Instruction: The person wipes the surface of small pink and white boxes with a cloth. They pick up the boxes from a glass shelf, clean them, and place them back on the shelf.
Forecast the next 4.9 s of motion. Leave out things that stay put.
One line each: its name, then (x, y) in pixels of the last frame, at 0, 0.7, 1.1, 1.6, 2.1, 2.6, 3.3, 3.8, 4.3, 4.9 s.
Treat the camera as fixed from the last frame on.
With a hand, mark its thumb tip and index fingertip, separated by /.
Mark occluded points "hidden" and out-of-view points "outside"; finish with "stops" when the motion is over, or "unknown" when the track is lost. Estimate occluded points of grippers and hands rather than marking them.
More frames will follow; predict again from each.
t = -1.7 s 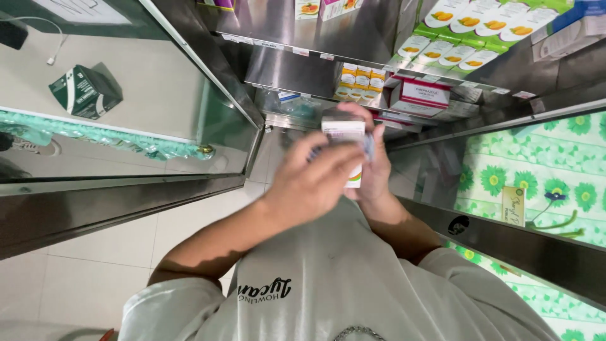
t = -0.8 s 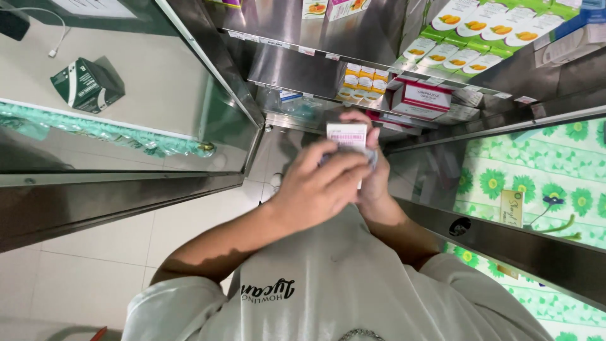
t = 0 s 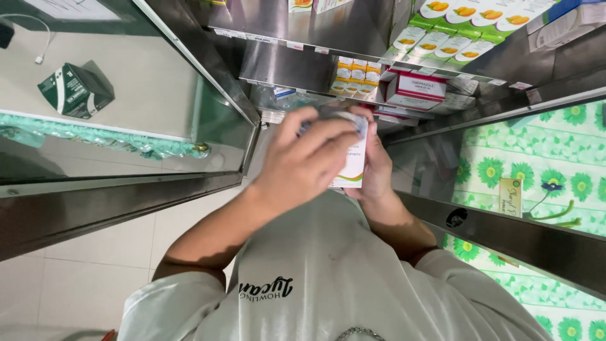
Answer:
pink and white paracetamol box: (348, 153) (359, 149) (369, 148) (360, 159) (348, 158) (346, 154) (354, 150) (359, 145) (356, 159) (353, 158)
small blue-grey cloth: (343, 121) (336, 162) (344, 150) (346, 139) (341, 121) (345, 118) (362, 171) (360, 162) (358, 149) (362, 124)
left hand: (345, 143)/(356, 139) (342, 180)/(351, 176) (352, 172)/(357, 173) (352, 158)/(361, 155) (346, 142)/(358, 139) (346, 138)/(358, 136) (370, 189)/(378, 185) (360, 177)/(369, 177) (356, 167)/(369, 167) (358, 141)/(371, 137)
right hand: (374, 127)/(350, 114) (391, 124)/(359, 108) (401, 126)/(372, 108) (388, 135)/(363, 118) (371, 128)/(353, 112) (367, 128)/(344, 120) (382, 132)/(344, 107) (385, 127)/(363, 105) (380, 129)/(360, 120) (374, 129)/(361, 115)

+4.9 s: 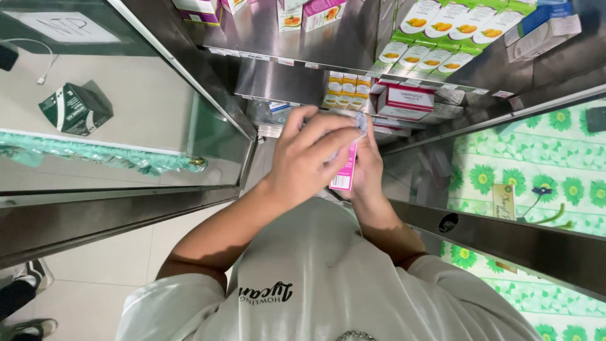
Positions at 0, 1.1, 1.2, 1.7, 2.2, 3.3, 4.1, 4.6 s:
pink and white paracetamol box: (345, 159) (340, 137) (340, 140) (348, 150) (339, 147) (335, 167) (294, 158) (264, 190)
small blue-grey cloth: (350, 123) (336, 173) (325, 162) (348, 156) (346, 163) (332, 151) (273, 186) (253, 208)
left hand: (348, 140)/(359, 135) (328, 183)/(341, 185) (316, 182)/(328, 180) (347, 174)/(359, 171) (342, 179)/(353, 179) (335, 153)/(348, 153) (279, 195)/(281, 188) (263, 208)/(256, 194)
right hand: (364, 130)/(351, 118) (339, 159)/(337, 117) (328, 172)/(336, 115) (320, 175)/(335, 132) (314, 174)/(326, 132) (303, 181)/(318, 146) (294, 146)/(269, 133) (265, 162)/(241, 159)

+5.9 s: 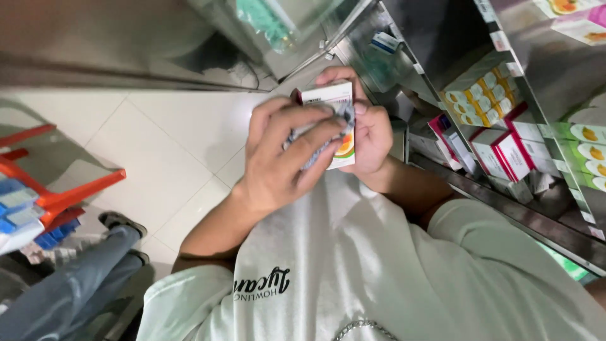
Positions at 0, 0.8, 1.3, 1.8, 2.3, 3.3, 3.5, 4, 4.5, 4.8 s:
pink and white paracetamol box: (330, 124) (318, 84) (321, 113) (320, 104) (319, 108) (342, 130) (367, 130) (369, 163) (376, 173) (366, 169)
small blue-grey cloth: (324, 128) (315, 94) (312, 108) (315, 115) (311, 107) (348, 95) (353, 149) (349, 168) (361, 181) (381, 166)
left hand: (337, 141)/(338, 125) (331, 112)/(331, 100) (319, 119)/(325, 105) (337, 128)/(334, 121) (330, 123)/(326, 111) (351, 119)/(359, 113) (352, 175)/(358, 165) (343, 190)/(347, 188) (351, 197)/(360, 202) (370, 184)/(379, 187)
right hand: (358, 111)/(326, 85) (344, 65)/(311, 48) (344, 94)/(315, 77) (341, 83)/(319, 71) (337, 89)/(315, 73) (373, 109)/(354, 81) (420, 127)/(388, 100) (422, 184)/(392, 139) (421, 191)/(405, 141) (404, 174)/(388, 130)

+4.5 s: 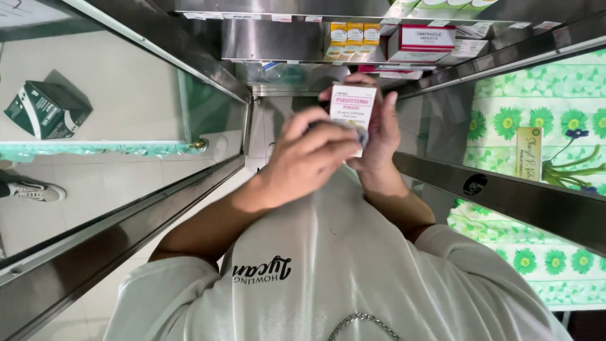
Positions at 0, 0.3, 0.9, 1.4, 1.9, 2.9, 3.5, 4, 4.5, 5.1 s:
pink and white paracetamol box: (350, 118) (346, 124) outside hidden hidden hidden hidden hidden hidden hidden
small blue-grey cloth: (347, 134) (345, 110) outside hidden hidden hidden hidden outside outside outside
left hand: (352, 151)/(361, 147) (352, 129)/(359, 124) outside unknown
right hand: (395, 96)/(350, 80) (375, 99)/(335, 86) outside unknown

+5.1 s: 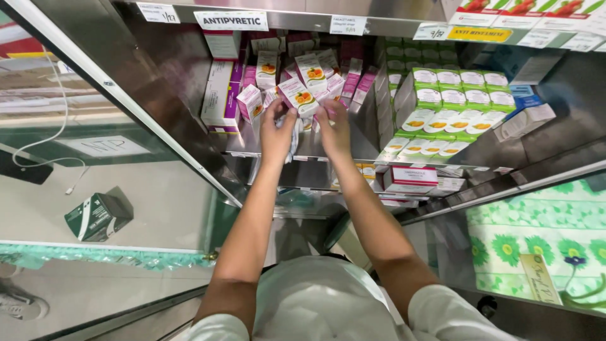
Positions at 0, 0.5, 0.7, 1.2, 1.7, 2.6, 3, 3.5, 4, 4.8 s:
small blue-grey cloth: (292, 134) (303, 135) (297, 165) (303, 239) (331, 257) (323, 251) (332, 260) (332, 237) (344, 234) (341, 231)
pink and white paracetamol box: (298, 97) (311, 110) (312, 137) (307, 253) (331, 280) (334, 289) (344, 279) (346, 279) (355, 285) (353, 271)
left hand: (296, 112)/(283, 101) (307, 126)/(302, 110) (299, 152)/(299, 142) (296, 260)/(303, 224) (332, 273)/(336, 265) (328, 267)/(333, 260) (334, 271)/(340, 268) (336, 258)/(341, 254) (348, 255)/(355, 248) (347, 252)/(353, 244)
right hand: (321, 109)/(326, 105) (319, 112)/(327, 118) (316, 141)/(319, 129) (317, 245)/(308, 224) (357, 245)/(341, 217) (349, 244)/(331, 231) (362, 238)/(344, 221) (364, 242)/(343, 226) (363, 239)/(346, 219) (369, 237)/(346, 244)

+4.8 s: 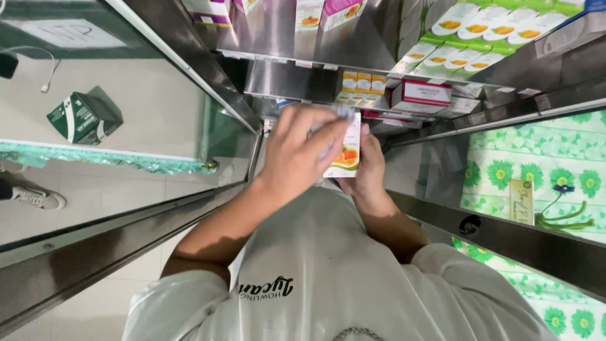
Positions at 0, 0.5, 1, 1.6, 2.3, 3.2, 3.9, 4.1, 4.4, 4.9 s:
small blue-grey cloth: (336, 116) (342, 115) (346, 133) (342, 149) (357, 115) (365, 154) (325, 118) (350, 151) (324, 115) (322, 143)
pink and white paracetamol box: (343, 145) (343, 147) (338, 145) (344, 133) (341, 137) (347, 133) (347, 140) (338, 131) (344, 141) (353, 123)
left hand: (340, 141)/(349, 132) (344, 140)/(353, 131) (347, 153)/(354, 144) (340, 169)/(347, 160) (357, 146)/(369, 133) (361, 175)/(373, 170) (329, 132)/(341, 127) (354, 165)/(366, 161) (330, 131)/(340, 127) (329, 157)/(336, 150)
right hand: (368, 131)/(341, 138) (363, 126)/(338, 137) (357, 133)/(337, 143) (368, 117)/(331, 106) (363, 120)/(330, 91) (343, 142)/(343, 107) (322, 131)/(333, 108) (331, 133)/(336, 106) (319, 134)/(332, 110) (372, 116)/(349, 82)

